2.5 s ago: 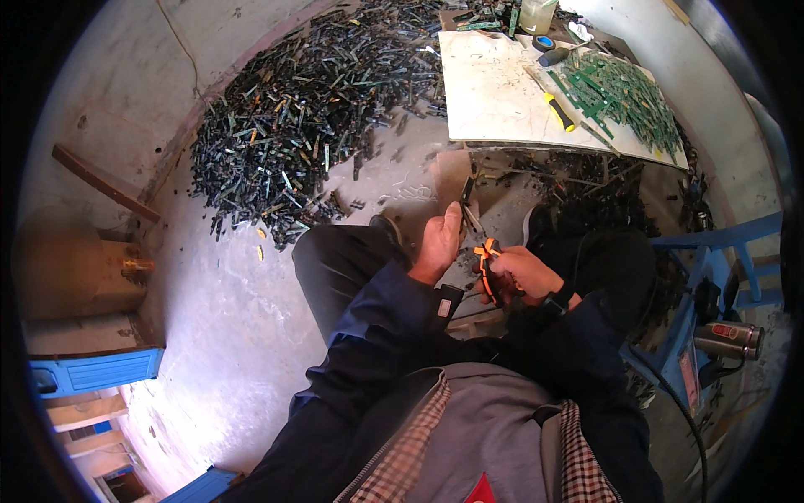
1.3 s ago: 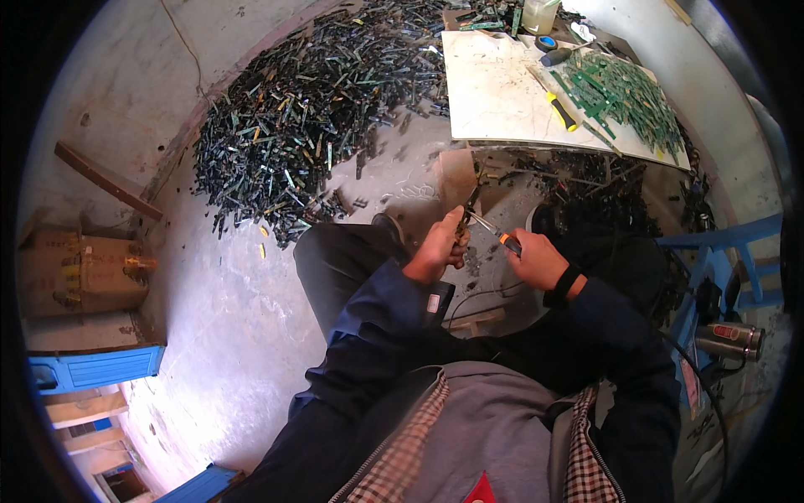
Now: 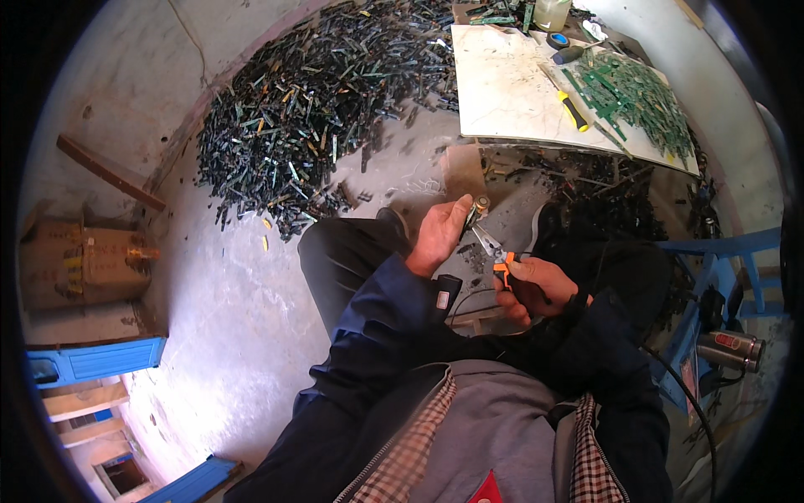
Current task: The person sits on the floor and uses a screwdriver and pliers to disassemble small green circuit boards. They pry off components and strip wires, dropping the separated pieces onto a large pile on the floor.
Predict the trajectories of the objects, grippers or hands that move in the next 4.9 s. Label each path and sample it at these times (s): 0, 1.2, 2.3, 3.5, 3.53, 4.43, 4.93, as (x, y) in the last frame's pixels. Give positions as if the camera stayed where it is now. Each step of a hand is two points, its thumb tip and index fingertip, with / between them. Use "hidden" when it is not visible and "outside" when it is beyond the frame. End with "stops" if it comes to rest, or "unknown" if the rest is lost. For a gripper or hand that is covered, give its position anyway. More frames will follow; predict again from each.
orange and black needle-nose pliers: (500, 260) (504, 256) (499, 246) (517, 247) (517, 248) (525, 262) (515, 256)
narrow dark circuit board strip with amber film: (474, 215) (485, 201) (475, 202) (488, 204) (489, 204) (495, 216) (489, 209)
left hand: (466, 197)/(465, 225) (470, 204)/(475, 230) (464, 203)/(461, 236) (472, 207)/(470, 245) (472, 208)/(470, 245) (487, 228)/(475, 250) (482, 225)/(478, 249)
right hand: (516, 262)/(500, 286) (510, 258)/(503, 279) (496, 260)/(511, 260) (524, 271)/(510, 269) (525, 273)/(511, 271) (533, 285)/(522, 289) (525, 275)/(510, 281)

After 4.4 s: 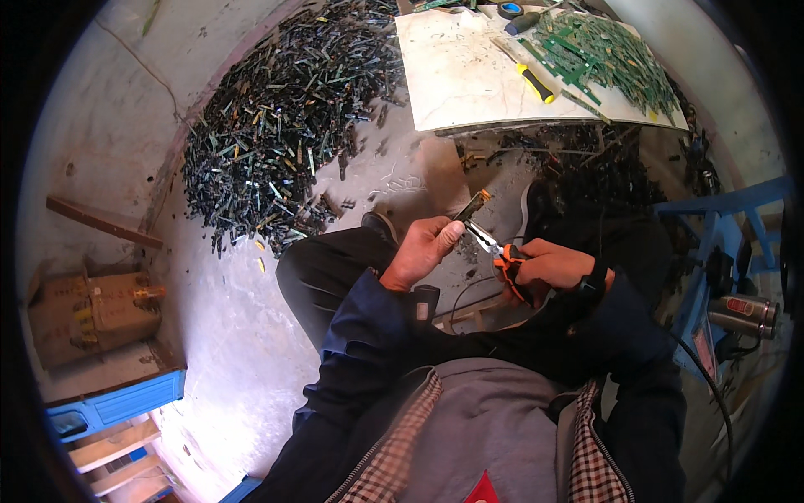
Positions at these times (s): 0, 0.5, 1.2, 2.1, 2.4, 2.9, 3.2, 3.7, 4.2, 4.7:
orange and black needle-nose pliers: (505, 254) (494, 249) (503, 251) (510, 253) (505, 252) (503, 253) (502, 248) (505, 250) (524, 217) (522, 186)
left hand: (459, 224)/(453, 247) (455, 221)/(456, 246) (457, 226)/(460, 249) (468, 239)/(462, 255) (466, 240)/(454, 248) (465, 237)/(452, 246) (465, 238)/(451, 246) (458, 229)/(453, 250) (446, 220)/(455, 246) (460, 234)/(471, 260)
right hand: (516, 278)/(506, 283) (506, 269)/(493, 276) (514, 275)/(508, 280) (526, 269)/(533, 267) (520, 272)/(531, 273) (511, 276)/(515, 281) (511, 263)/(516, 255) (503, 269)/(507, 269) (519, 238)/(517, 239) (499, 208)/(502, 200)

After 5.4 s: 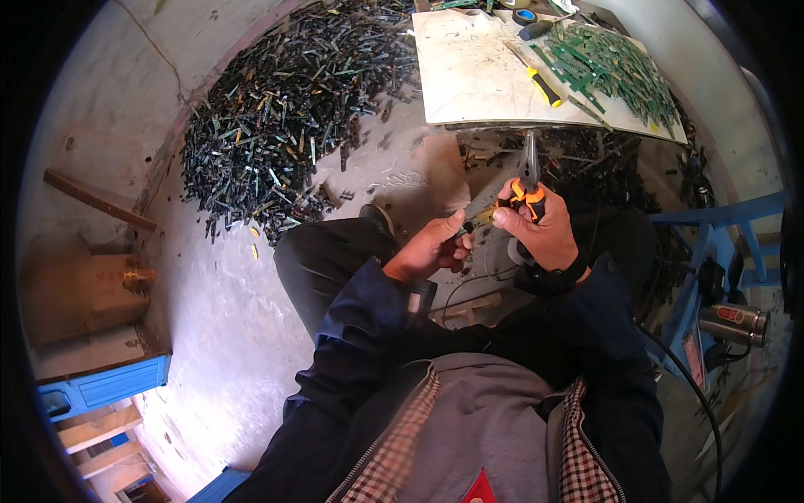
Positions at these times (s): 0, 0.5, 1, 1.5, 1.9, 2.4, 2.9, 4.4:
orange and black needle-nose pliers: (529, 191) (525, 181) (528, 176) (521, 178) (509, 184) (505, 187) (504, 190) (493, 200)
narrow dark circuit board strip with amber film: (479, 220) (485, 217) (487, 218) (482, 237) (476, 244) (474, 236) (469, 226) (478, 243)
left hand: (457, 206)/(467, 243) (461, 209)/(456, 248) (465, 209)/(465, 246) (475, 222)/(468, 253) (481, 225)/(471, 253) (477, 221)/(475, 249) (481, 227)/(475, 239) (483, 232)/(479, 257)
right hand: (501, 213)/(504, 197) (514, 193)/(505, 195) (515, 192)/(507, 181) (506, 195)/(503, 190) (495, 205)/(493, 199) (490, 209)/(489, 200) (488, 208)/(491, 205) (482, 218)/(492, 209)

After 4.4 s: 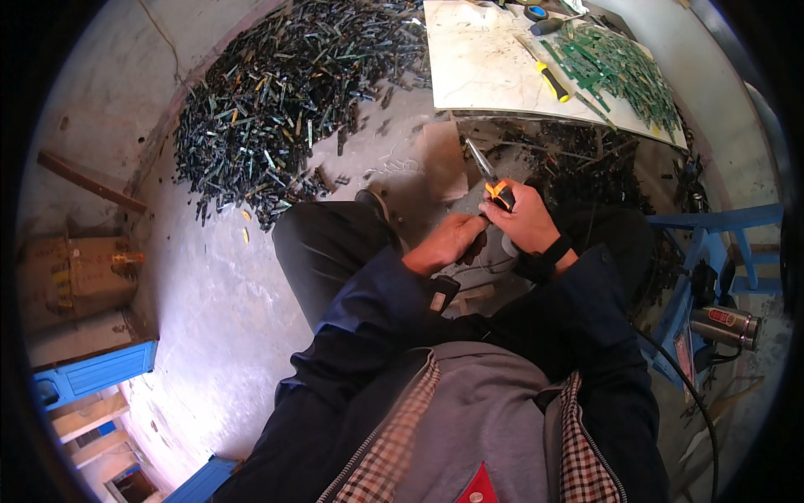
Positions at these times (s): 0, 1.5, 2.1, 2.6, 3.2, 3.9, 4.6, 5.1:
orange and black needle-nose pliers: (496, 189) (494, 188) (500, 181) (493, 188) (501, 181) (512, 218) (491, 242) (489, 239)
narrow dark circuit board strip with amber film: (479, 231) (478, 238) (473, 237) (475, 237) (473, 240) (456, 213) (463, 204) (466, 195)
left hand: (484, 221)/(479, 246) (483, 220)/(481, 249) (480, 215)/(487, 239) (480, 217)/(479, 245) (481, 212)/(491, 245) (450, 187)/(462, 223) (459, 187)/(466, 211) (460, 190)/(457, 215)
right hand: (484, 207)/(494, 198) (484, 207)/(490, 196) (484, 201)/(488, 194) (485, 207)/(493, 199) (487, 201)/(490, 199) (513, 236)/(498, 234) (492, 255)/(484, 262) (489, 245)/(478, 265)

